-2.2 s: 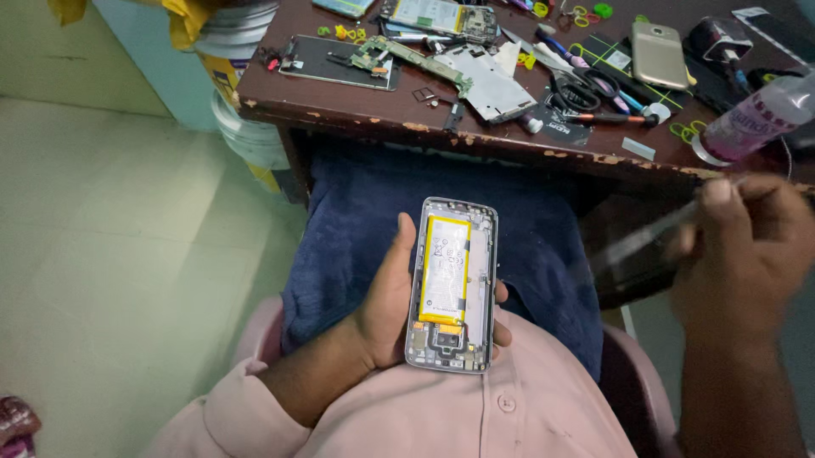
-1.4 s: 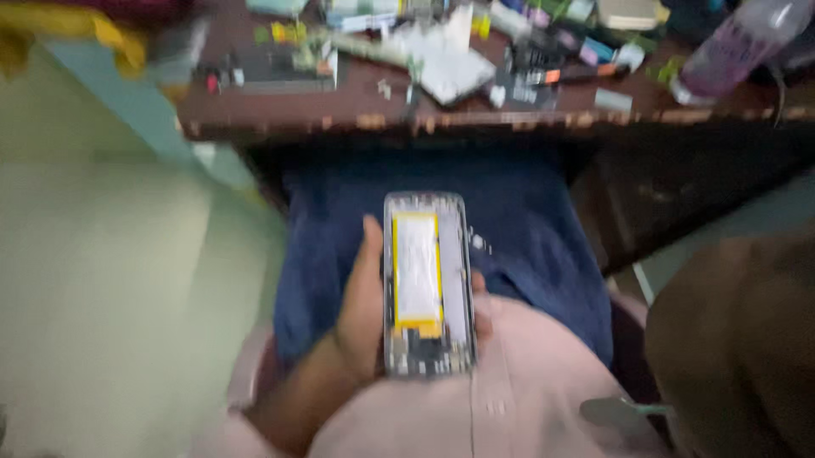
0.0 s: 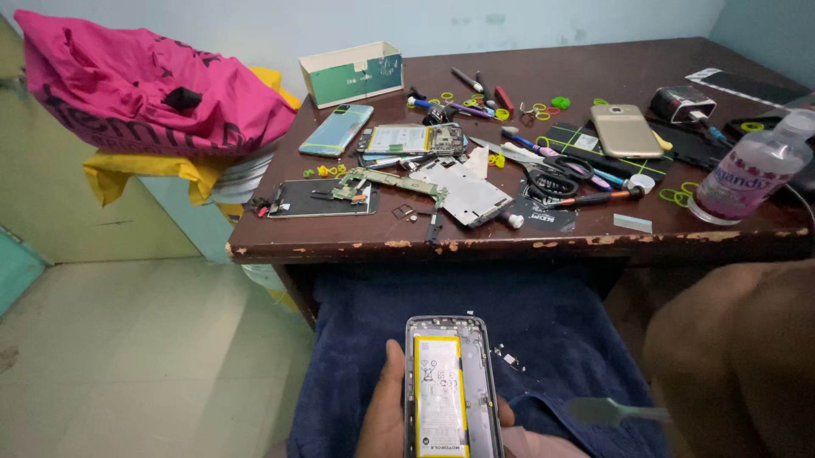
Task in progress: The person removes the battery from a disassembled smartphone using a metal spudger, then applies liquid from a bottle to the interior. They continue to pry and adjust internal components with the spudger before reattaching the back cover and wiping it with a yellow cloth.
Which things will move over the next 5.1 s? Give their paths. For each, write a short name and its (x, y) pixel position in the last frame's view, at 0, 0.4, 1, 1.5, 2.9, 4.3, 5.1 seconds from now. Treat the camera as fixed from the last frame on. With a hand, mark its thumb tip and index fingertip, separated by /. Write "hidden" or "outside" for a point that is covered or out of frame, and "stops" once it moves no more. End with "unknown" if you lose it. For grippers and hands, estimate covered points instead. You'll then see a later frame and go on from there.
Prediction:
opened smartphone with yellow-edged battery: (451, 401) (448, 400) (458, 413) (449, 400) (436, 376) (418, 371) (412, 373)
metal spudger: (660, 415) (661, 400) (672, 410) (685, 432) outside outside outside
left hand: (384, 343)/(473, 344) (380, 341)/(471, 343) (392, 353)/(479, 354) (391, 333)/(482, 355) (373, 342)/(451, 350) (362, 350)/(434, 348) (353, 361)/(431, 351)
right hand: (679, 268)/(685, 275) (677, 266)/(682, 273) (656, 249)/(659, 255) (655, 301)/(655, 304) outside outside outside

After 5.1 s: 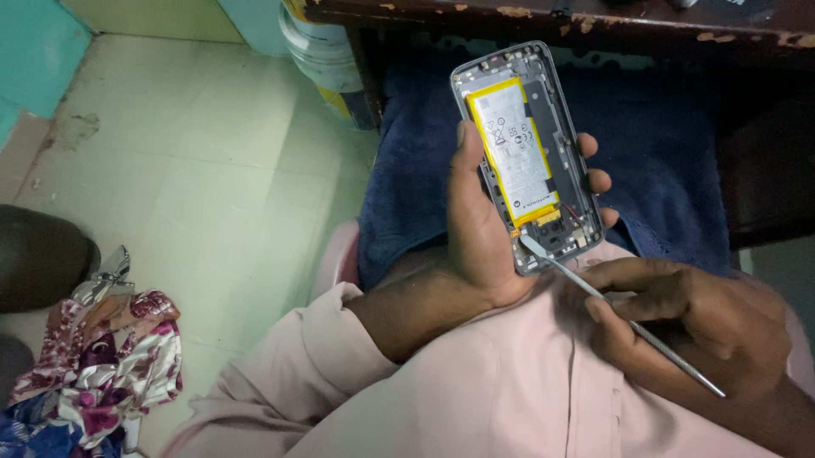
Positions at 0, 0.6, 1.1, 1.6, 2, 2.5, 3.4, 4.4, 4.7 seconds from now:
opened smartphone with yellow-edged battery: (526, 158) (534, 161) (531, 166) (537, 170) (545, 177) (540, 178) (559, 196) stops
metal spudger: (621, 314) (627, 319) (621, 314) (606, 319) (605, 318) (624, 324) (600, 249) (596, 254) (653, 222)
small flex cable component: (513, 233) (517, 236) (515, 233) (512, 232) (514, 236) (517, 240) hidden (528, 211) (556, 190)
left hand: (455, 134)/(556, 136) (463, 136)/(562, 141) (468, 129)/(558, 146) (470, 129)/(571, 133) (483, 130)/(582, 139) (477, 135)/(576, 146) (511, 141)/(598, 174) (517, 140)/(589, 172) (514, 136)/(598, 171)
right hand: (590, 306)/(621, 300) (593, 305)/(625, 304) (587, 303)/(616, 303) (576, 319)/(608, 314) (572, 323)/(601, 317) (589, 314)/(619, 315) (538, 272)/(541, 206) (548, 244)/(551, 224) (592, 196)/(602, 188)

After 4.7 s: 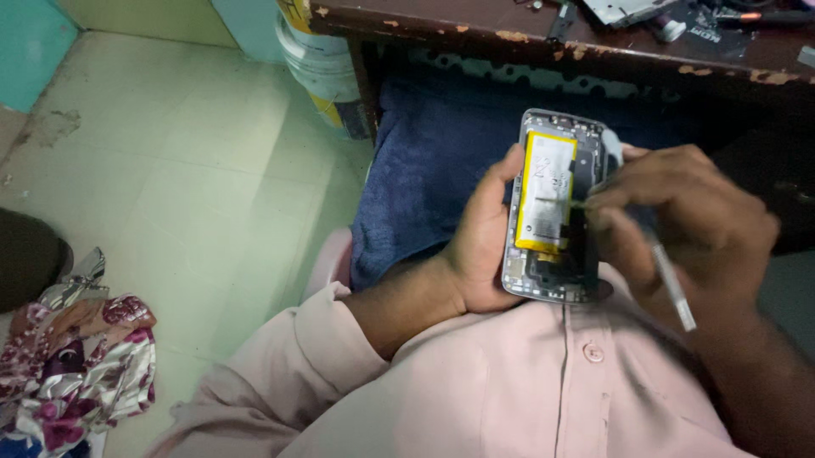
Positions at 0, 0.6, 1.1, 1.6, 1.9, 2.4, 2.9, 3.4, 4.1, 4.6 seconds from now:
opened smartphone with yellow-edged battery: (555, 206) (549, 202) (553, 201) (552, 202) (552, 203) (548, 210) (545, 209) (567, 209) (562, 228) (562, 230)
metal spudger: (649, 234) (780, 55) (738, 67) (741, 69) (741, 68) (714, 47) (595, 31) (812, 152) (800, 221) (782, 227)
small flex cable component: (560, 201) hidden hidden hidden hidden hidden (551, 19) (557, 4) stops
left hand: (514, 147)/(595, 184) (508, 152)/(597, 168) (513, 153)/(601, 165) (512, 154)/(600, 166) (512, 154)/(598, 165) (509, 161)/(598, 175) (511, 161)/(597, 172) (525, 156)/(606, 184) (536, 155)/(638, 195) (537, 158)/(633, 197)
right hand: (592, 208)/(601, 200) (754, 23)/(767, 25) (719, 40)/(723, 36) (720, 46)/(723, 37) (718, 50)/(721, 43) (697, 13)/(701, 9) (576, 14)/outside (776, 127)/(791, 114) (751, 214)/(783, 198) (720, 223)/(751, 214)

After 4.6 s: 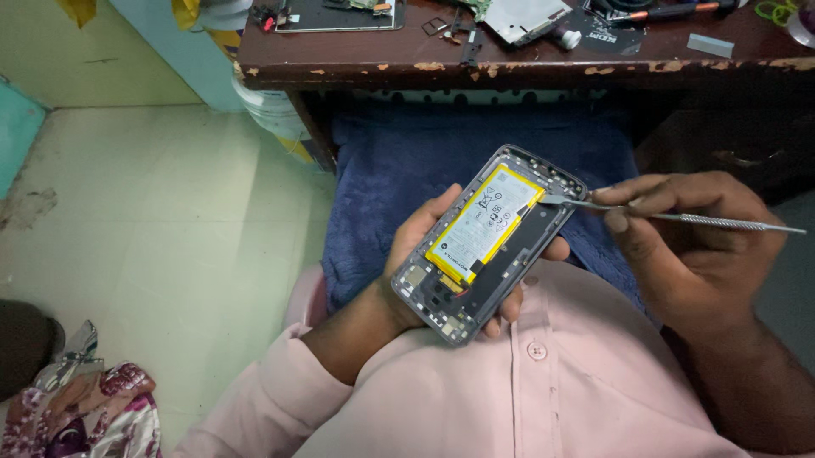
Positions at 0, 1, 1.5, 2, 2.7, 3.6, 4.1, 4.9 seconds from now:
opened smartphone with yellow-edged battery: (489, 244) (482, 261) (482, 264) (485, 263) (495, 256) stops
metal spudger: (671, 215) (660, 250) (671, 247) (666, 241) (634, 214) (652, 230) (633, 226) (631, 242)
left hand: (455, 181)/(544, 205) (472, 202)/(537, 234) (471, 204)/(534, 240) (474, 205)/(536, 241) (468, 196)/(539, 231) stops
right hand: (621, 218)/(643, 207) (604, 246)/(612, 241) (612, 242)/(618, 234) (617, 248)/(621, 238) (624, 221)/(626, 214) (610, 230)/(618, 227) (609, 234)/(616, 225) (597, 243)/(603, 237)

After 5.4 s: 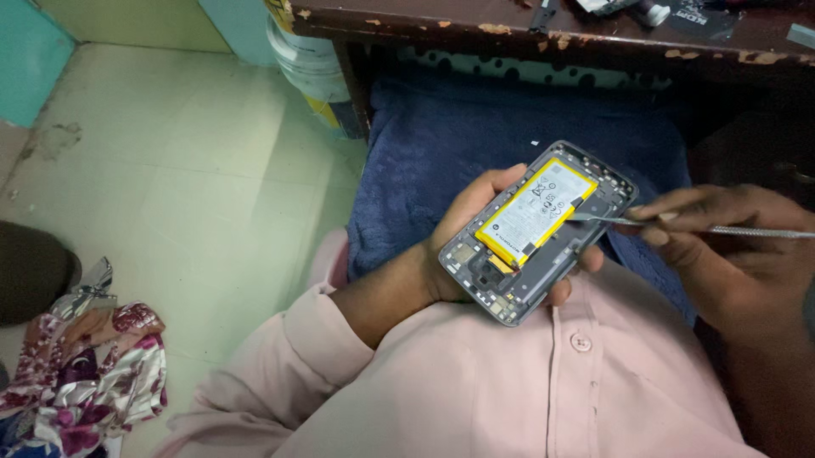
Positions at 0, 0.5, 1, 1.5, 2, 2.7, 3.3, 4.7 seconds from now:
opened smartphone with yellow-edged battery: (537, 233) (537, 231) (531, 230) (536, 238) (532, 233) (536, 237) (512, 211) (516, 225)
metal spudger: (694, 228) (674, 221) (677, 257) (688, 262) (699, 252) (695, 263) (778, 189) (785, 6)
left hand: (524, 167)/(596, 206) (522, 165)/(598, 203) (515, 170)/(588, 204) (528, 171)/(594, 217) (520, 168)/(591, 206) (531, 173)/(598, 212) (501, 152)/(580, 177) (507, 159)/(590, 193)
right hand: (657, 228)/(666, 225) (643, 227)/(654, 230) (631, 245)/(633, 242) (634, 257)/(639, 247) (641, 239)/(652, 237) (625, 250)/(639, 242) (713, 195)/(766, 167) outside

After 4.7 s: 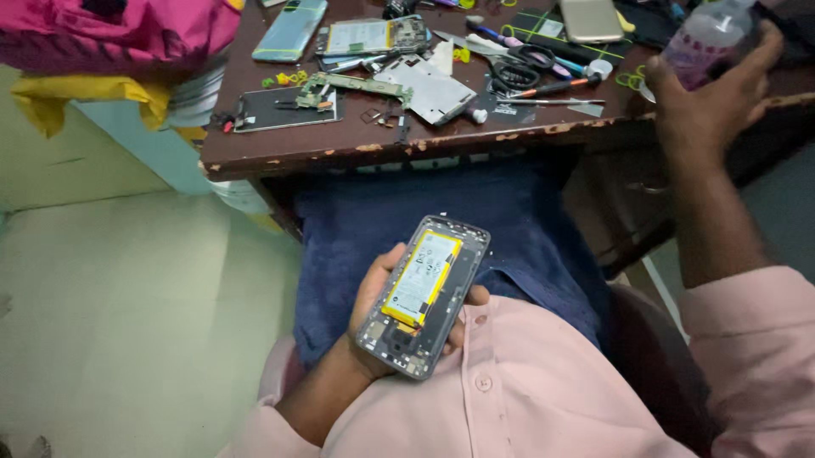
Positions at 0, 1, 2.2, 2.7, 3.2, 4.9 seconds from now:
opened smartphone with yellow-edged battery: (423, 296) (428, 294) (440, 274) (438, 283) (480, 297) (491, 289)
clear bottle with pink label: (702, 46) (700, 46) hidden hidden hidden (629, 114)
small flat razor blade: (586, 109) (586, 109) (473, 234) (480, 246) (486, 260) (591, 101)
left hand: (400, 245)/(471, 256) (401, 243)/(472, 249) (392, 255)/(449, 227) (386, 233)/(393, 223) (422, 294)/(436, 245) (430, 280)/(432, 239)
right hand: (652, 80)/(759, 27) (616, 123)/(610, 104) (502, 226)/(506, 223) (509, 250)/(502, 222) (509, 250)/(512, 249) (606, 196)/(646, 144)

